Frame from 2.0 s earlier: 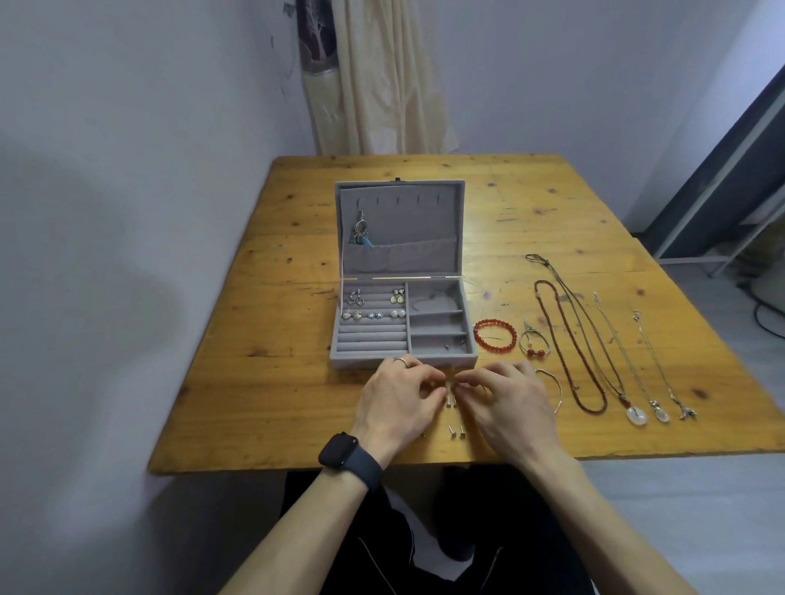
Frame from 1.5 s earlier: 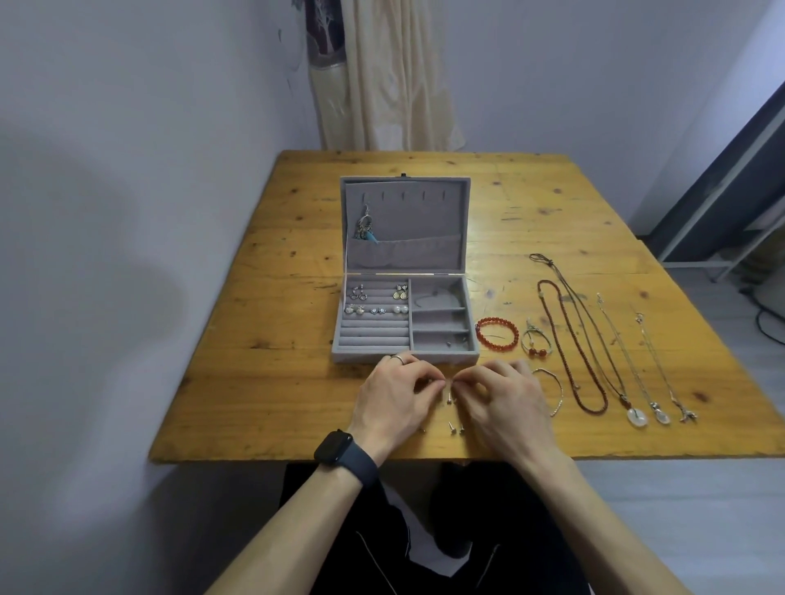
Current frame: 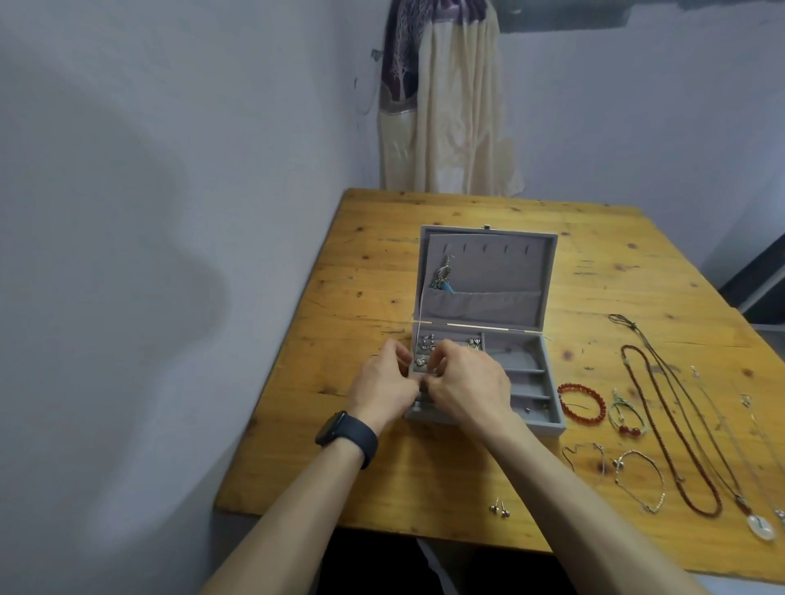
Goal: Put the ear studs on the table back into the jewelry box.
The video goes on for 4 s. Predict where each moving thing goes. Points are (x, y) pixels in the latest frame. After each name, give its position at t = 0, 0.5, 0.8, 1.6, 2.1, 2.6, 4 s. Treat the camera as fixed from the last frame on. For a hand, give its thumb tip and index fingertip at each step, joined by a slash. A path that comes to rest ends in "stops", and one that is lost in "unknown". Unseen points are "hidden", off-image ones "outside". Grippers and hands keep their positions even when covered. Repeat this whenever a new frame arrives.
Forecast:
small metal ear stud: (493, 507) (493, 507) (493, 507) (493, 496) (469, 452) (442, 372) (444, 380)
small metal ear stud: (504, 512) (504, 512) (504, 512) (506, 507) (502, 480) (461, 379) (461, 384)
left hand: (421, 374)/(410, 356) (412, 373)/(409, 361) (408, 412)/(411, 399) (503, 502)/(494, 493) (474, 462)/(466, 461) (441, 367)/(441, 368) (443, 373)/(444, 371)
right hand: (425, 369)/(431, 359) (442, 379)/(437, 371) (504, 455)/(498, 441) (506, 518)/(509, 510) (505, 484)/(507, 480) (466, 377)/(464, 376) (469, 397)/(470, 389)

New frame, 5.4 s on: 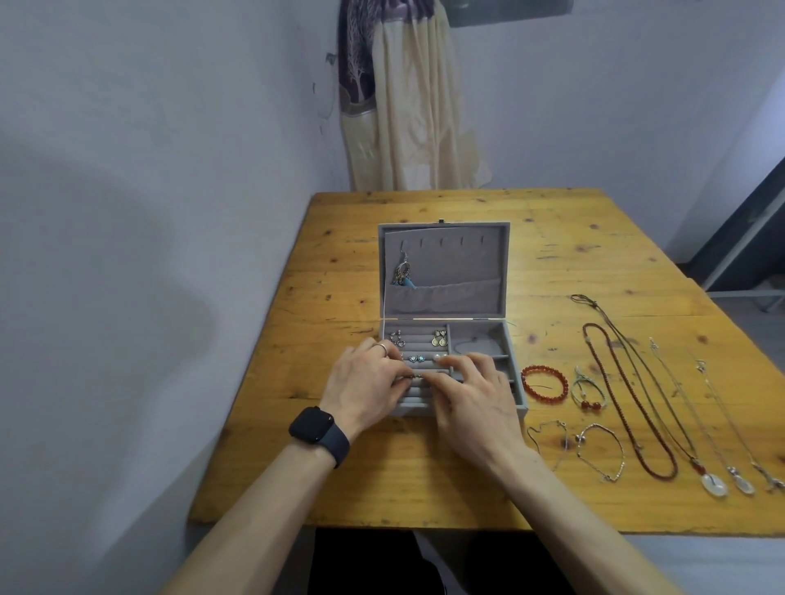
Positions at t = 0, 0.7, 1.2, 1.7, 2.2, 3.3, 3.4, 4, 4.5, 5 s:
silver ball ear stud: (504, 494) (504, 494) (507, 496) (457, 435) (439, 374) (432, 362) (435, 366) (436, 374) (437, 374) hidden
silver ball ear stud: (515, 496) (515, 496) (515, 500) (502, 468) (469, 378) (440, 362) (443, 366) (443, 373) stops
left hand: (415, 371)/(415, 362) (470, 474)/(469, 453) (509, 495)/(499, 487) (452, 437)/(455, 439) (441, 366)/(438, 367) (433, 354)/(431, 353) (431, 361)/(434, 359) (424, 385)/(431, 382) (427, 385)/(432, 382) (424, 389)/(440, 376)
right hand: (433, 390)/(428, 377) (536, 499)/(534, 467) (516, 506)/(516, 493) (508, 468)/(505, 465) (471, 378)/(469, 378) (443, 355)/(440, 357) (447, 362)/(442, 363) (445, 368)/(441, 371) (446, 363)/(443, 362) (457, 384)/(452, 375)

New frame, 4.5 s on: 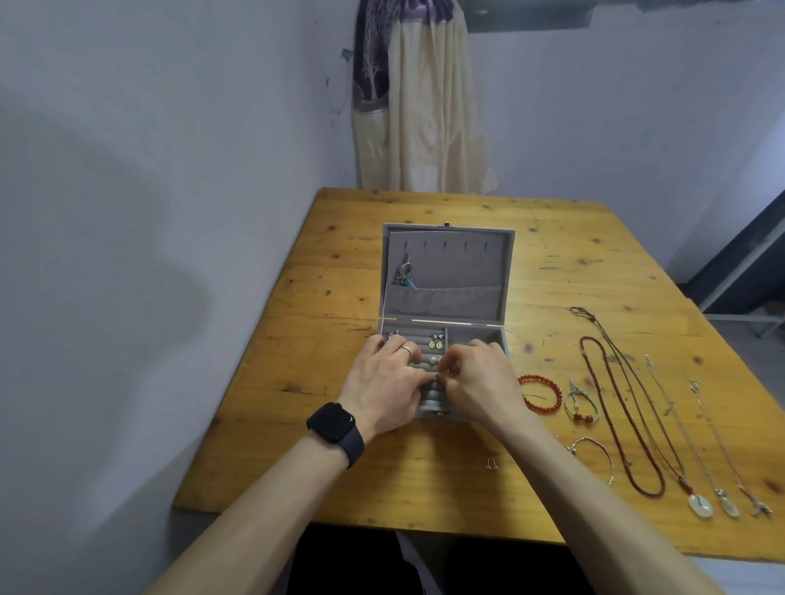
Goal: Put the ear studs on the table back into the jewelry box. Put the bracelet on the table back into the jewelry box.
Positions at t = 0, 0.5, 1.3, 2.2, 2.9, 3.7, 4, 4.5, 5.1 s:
red bead bracelet: (540, 394) (540, 394) (540, 394) (543, 395) (515, 343) (475, 350) stops
green bracelet with red beads: (581, 407) (581, 407) (581, 407) (581, 407) (578, 395) (552, 365) (556, 358) (473, 335) (471, 348)
left hand: (421, 387)/(427, 384) (418, 391)/(435, 379) (418, 389)/(434, 376) (540, 394)/(538, 385) (507, 325)/(510, 326) (460, 331)/(455, 328) (462, 327)/(459, 317) (406, 367)/(391, 329) (407, 370)/(388, 331)
right hand: (442, 366)/(439, 366) (451, 388)/(447, 378) (450, 401)/(444, 379) (580, 408)/(583, 397) (583, 388)/(577, 385) (570, 357)/(558, 360) (571, 350)/(560, 352) (482, 323)/(476, 329) (483, 339)/(490, 345)

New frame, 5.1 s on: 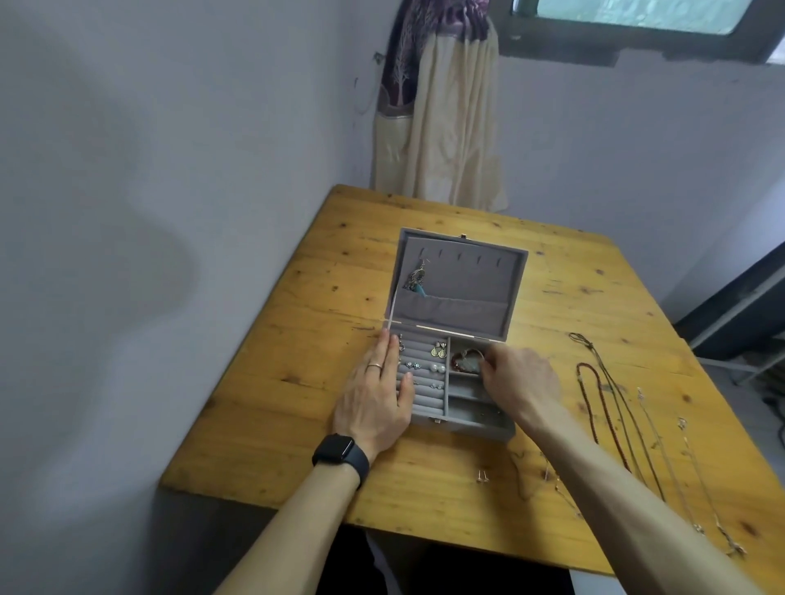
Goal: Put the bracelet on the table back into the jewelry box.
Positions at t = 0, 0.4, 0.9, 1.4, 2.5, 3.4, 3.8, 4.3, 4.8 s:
silver bangle: (577, 488) (577, 488) (577, 488) (577, 488) (591, 487) (477, 393) (490, 390) (478, 389) (477, 388)
left hand: (410, 374)/(394, 334) (410, 374)/(394, 335) (418, 378)/(408, 346) (532, 457)/(535, 404) (452, 426)/(456, 388) (398, 398)/(394, 364) (480, 392)/(480, 384) (472, 385)/(454, 376) (459, 360)/(454, 351)
right hand: (486, 353)/(492, 360) (485, 369)/(485, 364) (575, 406)/(570, 389) (573, 506)/(574, 487) (586, 463)/(583, 459) (489, 374)/(490, 372) (494, 374)/(493, 374) (495, 382)/(497, 375) (498, 368)/(497, 370)

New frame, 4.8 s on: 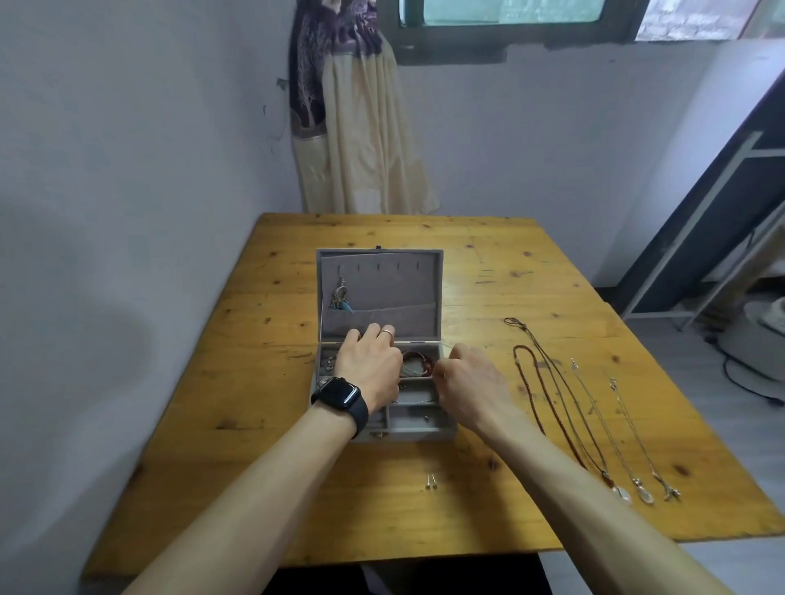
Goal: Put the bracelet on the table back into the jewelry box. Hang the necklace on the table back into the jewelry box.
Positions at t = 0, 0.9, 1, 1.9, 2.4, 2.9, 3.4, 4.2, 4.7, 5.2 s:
dark red cord necklace: (547, 405) (547, 405) (547, 405) (546, 415) (480, 343) (379, 260) (370, 251) (367, 248) (368, 278) (370, 276)
left hand: (395, 369)/(391, 361) (450, 364)/(454, 343) (476, 367)/(481, 345) (509, 343)/(505, 352) (440, 247)/(454, 245) (370, 158)/(388, 158) (354, 157)/(370, 148) (366, 170)/(375, 175) (376, 234)/(380, 234) (360, 257)/(360, 259)
right hand: (433, 368)/(435, 371) (491, 401)/(491, 381) (516, 410)/(517, 392) (565, 483)/(563, 492) (521, 412)/(522, 391) (388, 337)/(383, 349) (396, 321)/(399, 309) (377, 299)/(386, 299) (379, 276)/(380, 265) (379, 267)/(377, 270)

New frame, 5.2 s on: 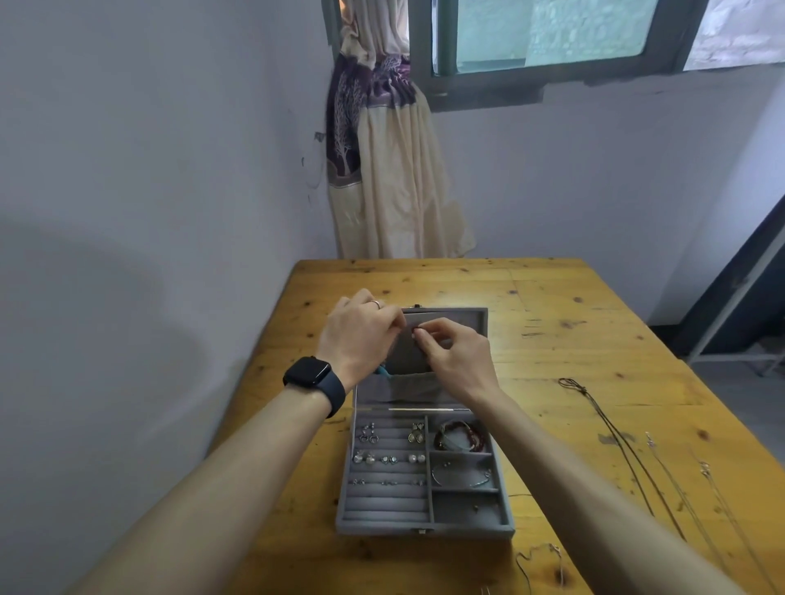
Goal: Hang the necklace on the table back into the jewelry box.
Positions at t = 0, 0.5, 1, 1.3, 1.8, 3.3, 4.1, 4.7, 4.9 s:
dark cord necklace with white pendant: (629, 453) (629, 453) (629, 453) (629, 453) (629, 453) (629, 453) (627, 500) (558, 361) (501, 335)
left hand: (398, 320)/(398, 321) (400, 334)/(392, 303) (392, 324)/(389, 305) (394, 329)/(388, 306) (382, 339)/(390, 307) (678, 584)/(690, 544) (705, 561)/(694, 560) (556, 363)/(549, 358) (448, 340)/(443, 338)
right hand: (418, 330)/(416, 331) (404, 323)/(400, 319) (408, 316)/(409, 318) (402, 337)/(401, 335) (410, 388)/(410, 378) outside outside (702, 405)/(706, 408) (639, 372)/(641, 370)

